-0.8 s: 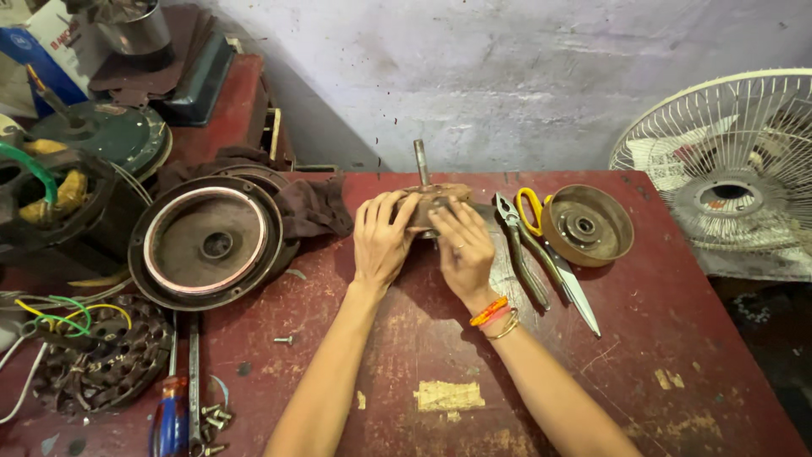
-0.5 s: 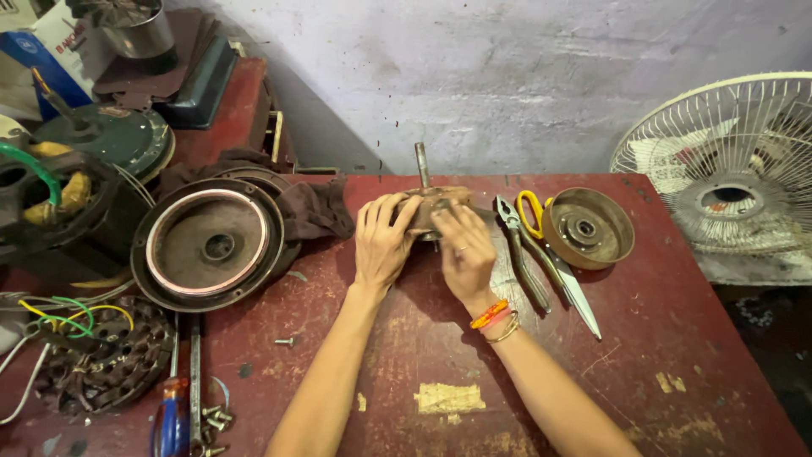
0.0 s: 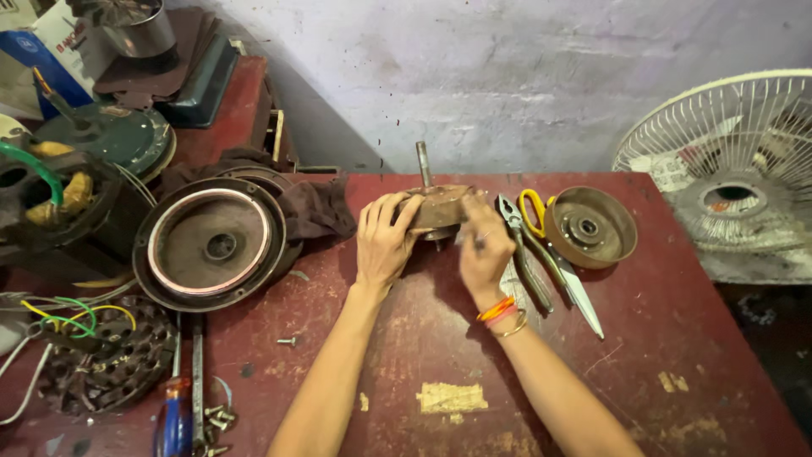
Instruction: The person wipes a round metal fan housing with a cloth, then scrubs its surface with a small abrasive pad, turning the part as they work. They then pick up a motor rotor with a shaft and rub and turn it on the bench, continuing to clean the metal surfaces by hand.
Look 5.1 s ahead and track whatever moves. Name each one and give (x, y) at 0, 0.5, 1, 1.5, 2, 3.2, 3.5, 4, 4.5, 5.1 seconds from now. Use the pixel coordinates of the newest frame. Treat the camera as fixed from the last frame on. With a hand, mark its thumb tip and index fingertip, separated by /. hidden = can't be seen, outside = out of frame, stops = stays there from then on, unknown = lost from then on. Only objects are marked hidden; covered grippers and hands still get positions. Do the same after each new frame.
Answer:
small gray abrasive pad: (472, 216) (470, 213) (455, 210) (472, 213) (465, 211) (468, 209) (472, 208) (456, 214) (465, 216) (464, 207)
right hand: (465, 221)/(459, 200) (464, 218)/(458, 200) (452, 224)/(442, 211) (465, 220)/(475, 192) (462, 221)/(460, 194) (449, 225)/(447, 203) (464, 222)/(466, 196) (455, 221)/(457, 203) (459, 222)/(460, 194) (449, 222)/(458, 197)

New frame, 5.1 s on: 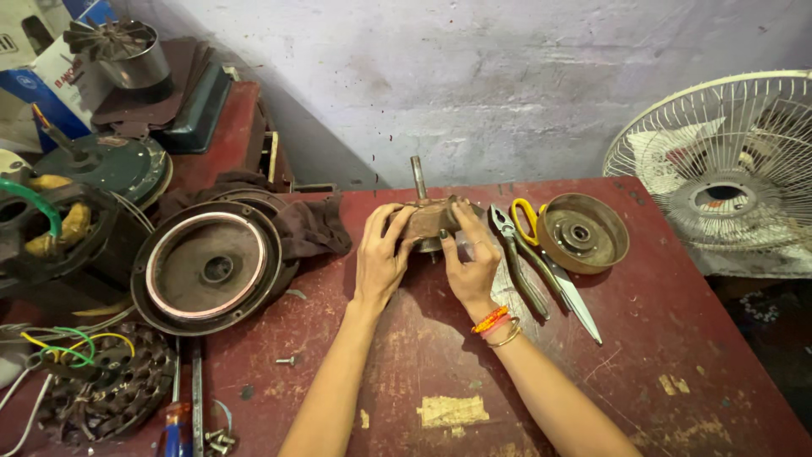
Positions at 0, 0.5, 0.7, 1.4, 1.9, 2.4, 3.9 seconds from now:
right hand: (445, 233)/(452, 209) (448, 236)/(437, 220) (447, 235)/(438, 219) (453, 236)/(445, 219) (452, 236)/(442, 219) (461, 232)/(455, 212) (462, 230)/(460, 210)

